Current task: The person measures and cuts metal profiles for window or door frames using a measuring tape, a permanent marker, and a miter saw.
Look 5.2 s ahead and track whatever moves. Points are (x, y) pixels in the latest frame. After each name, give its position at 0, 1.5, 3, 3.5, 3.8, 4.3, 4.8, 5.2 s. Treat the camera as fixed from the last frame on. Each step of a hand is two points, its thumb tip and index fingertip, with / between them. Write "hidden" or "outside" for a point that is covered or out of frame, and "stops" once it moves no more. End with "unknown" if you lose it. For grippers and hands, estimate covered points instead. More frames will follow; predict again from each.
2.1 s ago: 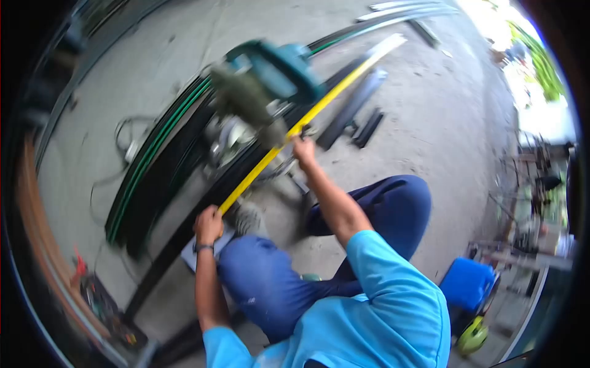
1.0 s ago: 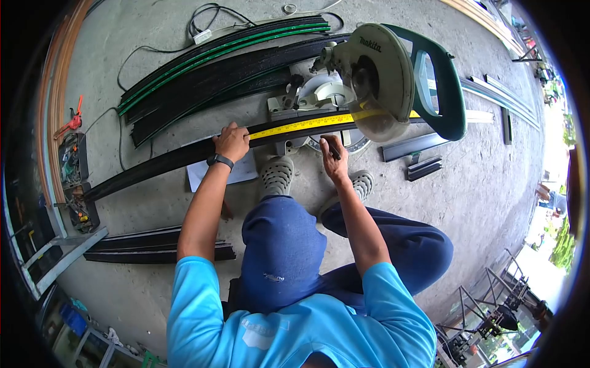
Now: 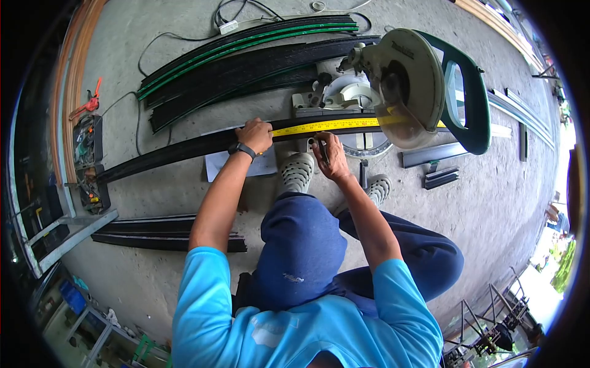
right hand: (314, 146)/(319, 137) (314, 147)/(319, 139) (327, 145)/(325, 134) (328, 144)/(323, 135) (325, 146)/(324, 137) (324, 140)/(327, 133) (313, 146)/(317, 139) (303, 147)/(306, 141)

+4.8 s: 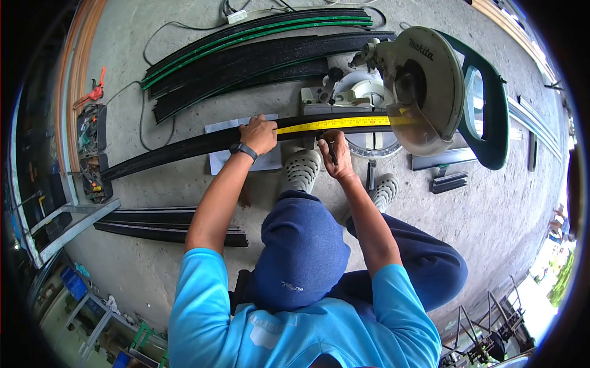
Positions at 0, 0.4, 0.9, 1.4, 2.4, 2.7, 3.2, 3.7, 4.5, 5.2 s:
black permanent marker: (333, 153) (321, 151) (324, 151) (324, 152) (335, 151) stops
right hand: (321, 142)/(326, 135) (311, 143)/(315, 137) (314, 142)/(319, 136) (314, 142)/(319, 137) (325, 138)/(329, 135) stops

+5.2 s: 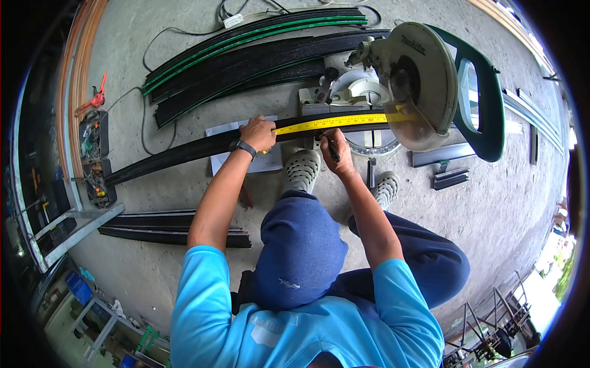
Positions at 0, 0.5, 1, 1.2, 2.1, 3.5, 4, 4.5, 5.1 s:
yellow tape measure: (330, 122) (337, 122) (338, 121) (343, 120) (344, 119) (349, 121) (349, 127) (356, 143) (370, 178)
black permanent marker: (333, 151) (332, 150) (339, 150) (338, 149) (337, 149) (339, 146) (349, 144) (345, 174) hidden
right hand: (323, 139)/(327, 136) (324, 139)/(326, 136) (327, 137)/(330, 134) (325, 138)/(329, 135) (324, 138)/(328, 134) (326, 136)/(330, 135) (335, 131)/(335, 132) (340, 166)/(345, 162) (342, 177)/(345, 176)

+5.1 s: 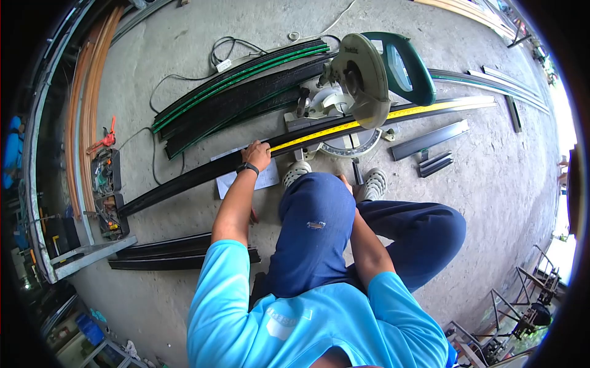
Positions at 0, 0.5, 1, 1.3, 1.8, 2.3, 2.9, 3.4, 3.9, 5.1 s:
yellow tape measure: (327, 132) (335, 159) (330, 170) (295, 182) (267, 182) (239, 182) stops
black permanent marker: hidden hidden hidden hidden (384, 163) (408, 43) (434, 99) (427, 118) (423, 131) (422, 129)
Makita miter saw with teal handle: (360, 85) (360, 85) (360, 85) (360, 85) (360, 85) (369, 85) (368, 103) (366, 107) stops
long black metal profile: (277, 145) (277, 145) (277, 145) (277, 145) (277, 145) (279, 136) (289, 128) stops
left hand: (269, 151)/(267, 149) (279, 184)/(278, 185) (295, 187)/(294, 186) (289, 191)/(287, 189) (268, 197)/(261, 178) (279, 153)/(269, 130) (300, 143)/(287, 119) stops
right hand: (332, 178)/(334, 177) (392, 156)/(378, 151) (366, 156)/(359, 153) (331, 170)/(329, 173) (384, 136)/(377, 141) (387, 38)/(410, 39) (422, 87)/(405, 94) (418, 107)/(399, 122) (415, 118)/(403, 127) (414, 116)/(404, 126)

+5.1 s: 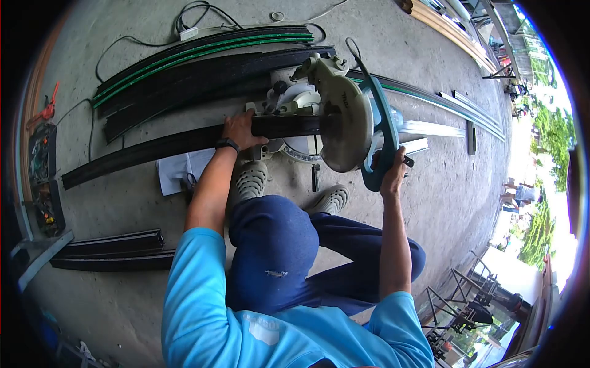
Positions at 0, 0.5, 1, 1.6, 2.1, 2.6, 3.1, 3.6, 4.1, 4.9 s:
black permanent marker: (407, 161) (403, 166) (402, 166) (399, 166) (394, 166) (392, 167) (391, 170) (381, 169) (444, 135) (435, 132)
Makita miter saw with teal handle: (345, 120) (344, 120) (343, 119) (340, 122) (326, 115) (325, 114) (323, 113) (317, 108) (351, 108) (350, 104)
long black metal profile: (258, 127) (258, 127) (257, 126) (261, 126) (268, 127) (276, 127) (276, 127) (266, 127) (196, 143) (142, 130)
left hand: (265, 141)/(252, 111) (265, 141)/(251, 111) (264, 141)/(251, 110) (267, 141)/(253, 110) (269, 142)/(257, 111) (265, 140)/(257, 109) (268, 140)/(257, 108) (268, 143)/(255, 112) (251, 151)/(241, 118) (167, 134)/(176, 113)
right hand: (403, 148)/(386, 151) (399, 151)/(384, 154) (398, 151)/(383, 154) (397, 153)/(383, 155) (394, 154)/(380, 156) (396, 158)/(383, 157) (396, 161)/(384, 160) (382, 157)/(380, 156) (443, 123)/(436, 117) (433, 118)/(433, 116)

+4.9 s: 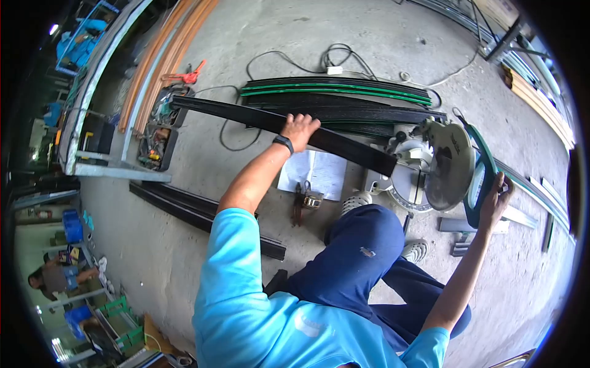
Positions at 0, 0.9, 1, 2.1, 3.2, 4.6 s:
black permanent marker: (502, 189) (504, 194) (504, 195) hidden (444, 291) hidden
Makita miter saw with teal handle: (447, 166) (451, 177) (451, 180) (420, 162) stops
long black metal profile: (286, 125) (327, 92) (328, 92) (522, 253) (460, 287) (479, 288)
shorter black metal profile: (518, 217) (518, 217) (518, 217) (518, 217) (518, 217) (450, 219)
left hand: (303, 137)/(316, 125) (348, 104)/(354, 88) (350, 104)/(356, 89) (502, 225)/(541, 255) (375, 194)/(377, 187) (360, 198)/(371, 194)
right hand: (501, 174)/(503, 176) (502, 180)/(503, 180) (502, 180)/(503, 180) (499, 277)/(528, 277) (443, 279)/(440, 302) (455, 228)/(462, 221)

